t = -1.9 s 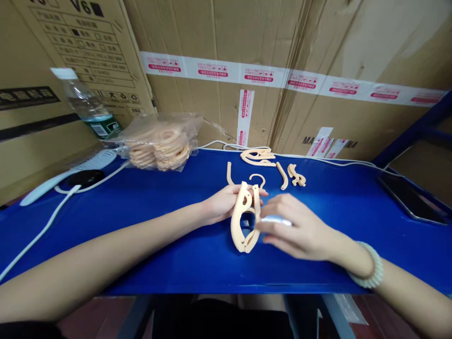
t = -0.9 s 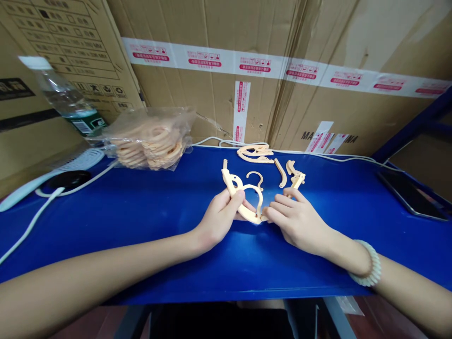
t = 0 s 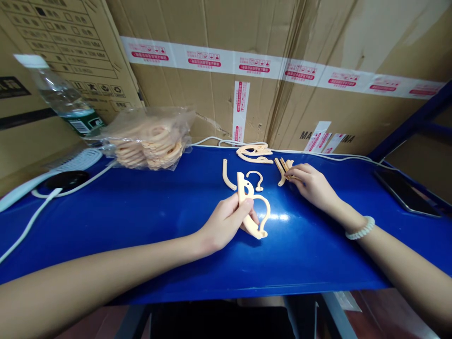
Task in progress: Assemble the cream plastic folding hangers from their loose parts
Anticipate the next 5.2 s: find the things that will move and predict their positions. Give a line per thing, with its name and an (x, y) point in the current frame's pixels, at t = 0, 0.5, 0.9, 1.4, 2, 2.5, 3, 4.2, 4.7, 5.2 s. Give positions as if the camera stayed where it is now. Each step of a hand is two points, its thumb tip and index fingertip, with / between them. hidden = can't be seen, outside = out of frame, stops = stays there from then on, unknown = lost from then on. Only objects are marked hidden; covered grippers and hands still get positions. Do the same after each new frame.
cream curved hanger arm: (244, 212) (244, 211) (243, 209) (242, 186) (248, 186) (250, 185) (255, 195) (251, 208) (228, 204) (239, 209)
cream hanger clip: (249, 188) (248, 187) (247, 185) (250, 174) (259, 178) (283, 193) (284, 213) (276, 218) (305, 175) (299, 174)
cream hanger hook: (267, 204) (267, 203) (266, 201) (266, 196) (269, 217) (257, 211) (243, 217) (237, 236) (243, 212) (262, 206)
left hand: (256, 197)/(256, 219) (256, 196)/(255, 216) (254, 194)/(255, 214) (249, 189)/(251, 190) (251, 193)/(255, 187) (247, 190)/(253, 187) (251, 199)/(258, 191) (247, 207)/(246, 211) (243, 187)/(249, 188) (245, 192)/(247, 187)
right hand: (291, 178)/(284, 179) (286, 183)/(277, 181) (280, 189)/(275, 187) (273, 210)/(264, 186) (276, 213)/(264, 179) (283, 189)/(277, 173) (272, 201)/(266, 208) (267, 218)/(272, 231) (306, 164)/(299, 166) (306, 175)/(291, 173)

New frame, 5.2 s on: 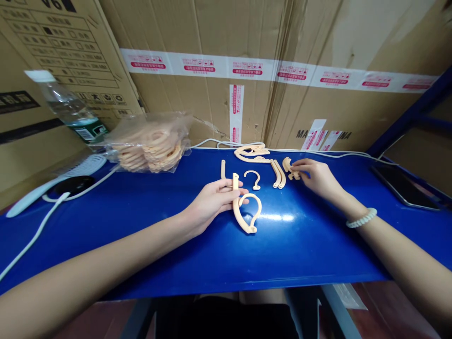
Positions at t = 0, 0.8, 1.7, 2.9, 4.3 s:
cream curved hanger arm: (236, 207) (240, 203) (225, 190) (222, 177) (227, 167)
cream hanger hook: (258, 203) (266, 187) (276, 194) (271, 189) (257, 170)
left hand: (241, 190)/(243, 185) (239, 185)/(236, 173) (258, 215)/(250, 219) (221, 183)/(228, 187) (235, 191)/(240, 191)
right hand: (302, 172)/(288, 171) (262, 220)/(257, 215) (259, 225)/(260, 217) (268, 195)/(265, 189) (292, 181)/(285, 173)

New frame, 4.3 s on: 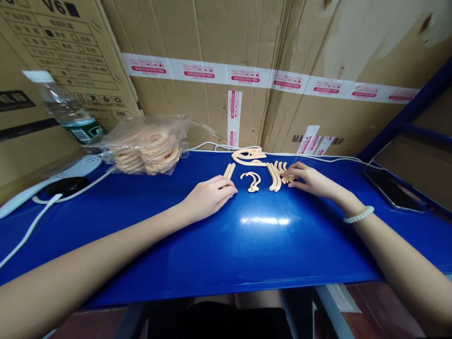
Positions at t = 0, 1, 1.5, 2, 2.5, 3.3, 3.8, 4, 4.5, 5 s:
cream folding hanger body: (249, 153) (249, 153) (249, 153) (249, 153) (249, 153) (249, 153) (249, 153) (250, 152) (249, 152) (256, 192)
left hand: (232, 193)/(237, 194) (230, 189)/(234, 188) (230, 190)/(237, 187) (229, 190)/(236, 188) (229, 190)/(236, 188) (229, 191)/(237, 189) (237, 166)/(240, 160) (245, 166)/(247, 155) (244, 158)/(243, 154) (247, 198)/(250, 184)
right hand: (287, 184)/(280, 176) (274, 187)/(268, 182) (261, 202)/(251, 186) (292, 181)/(285, 172) (275, 186)/(268, 184) (290, 178)/(282, 172) (295, 165)/(287, 164) (297, 166)/(289, 165) (299, 166)/(291, 165) (267, 189)/(264, 191)

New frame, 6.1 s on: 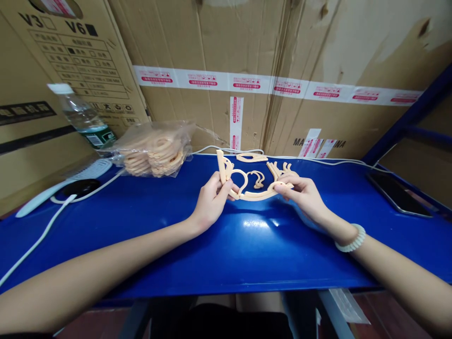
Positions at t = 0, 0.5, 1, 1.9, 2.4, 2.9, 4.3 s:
cream folding hanger body: (224, 179) (243, 213) (235, 231) (233, 235) (230, 230) (222, 218) (225, 214)
cream hanger clip: (281, 186) (289, 174) (286, 197) (287, 214) (290, 225) (312, 144) (292, 175)
cream curved hanger arm: (260, 196) (256, 196) (254, 207) (254, 209) (254, 207) (244, 210) (248, 210)
cream hanger hook: (244, 176) hidden hidden hidden (238, 222) (236, 209) (240, 205)
cream hanger clip: (228, 166) hidden hidden hidden hidden (237, 195) (234, 195)
left hand: (234, 179)/(232, 182) (256, 202)/(253, 205) (258, 208)/(257, 207) (254, 208)/(250, 220) (256, 205)/(251, 220) (251, 192)/(255, 202) (250, 187)/(255, 190)
right hand: (274, 185)/(275, 188) (270, 194)/(277, 189) (264, 204)/(262, 202) (270, 211)/(261, 216) (272, 210)/(258, 214) (310, 156)/(306, 147) (269, 204)/(260, 195)

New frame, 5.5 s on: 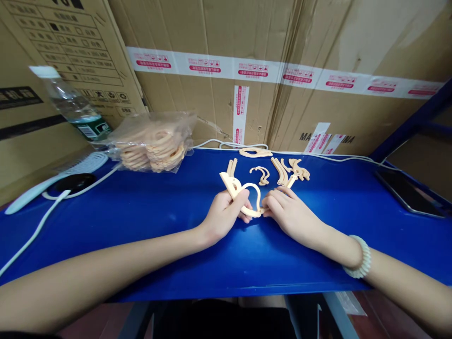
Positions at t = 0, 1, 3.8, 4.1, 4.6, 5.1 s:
cream folding hanger body: (234, 196) (232, 194) (240, 180) (247, 185) (253, 190) (253, 202)
cream curved hanger arm: (288, 185) (275, 164) (290, 172) stops
cream hanger hook: (256, 189) (252, 189) (263, 213) (263, 211) (246, 212) (239, 222)
cream hanger clip: (236, 184) (232, 180) (251, 171) (262, 173) (283, 202) (286, 223)
left hand: (254, 188)/(251, 209) (245, 180)/(241, 204) (246, 182)/(250, 187) (249, 189)/(253, 195) (249, 194)/(258, 189) (254, 203)/(242, 206)
right hand: (264, 206)/(266, 211) (285, 179)/(273, 182) unknown

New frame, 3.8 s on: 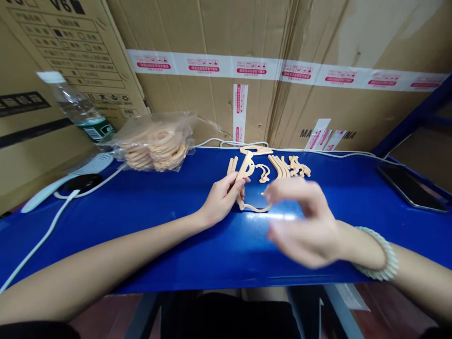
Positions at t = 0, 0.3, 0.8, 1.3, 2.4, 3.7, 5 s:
cream folding hanger body: (240, 177) (247, 182) (252, 187) (253, 199) (233, 199) (248, 173) (224, 176)
cream hanger hook: (263, 209) (263, 207) (246, 208) (240, 218) (251, 196) (280, 180) (267, 195)
cream hanger clip: (250, 168) (260, 170) (281, 198) (284, 218) (296, 163) stops
left hand: (246, 179)/(250, 184) (248, 186)/(253, 192) (249, 191)/(258, 186) (254, 199)/(243, 203) (241, 179)/(244, 179) (257, 201)/(264, 194) (256, 203)/(255, 206)

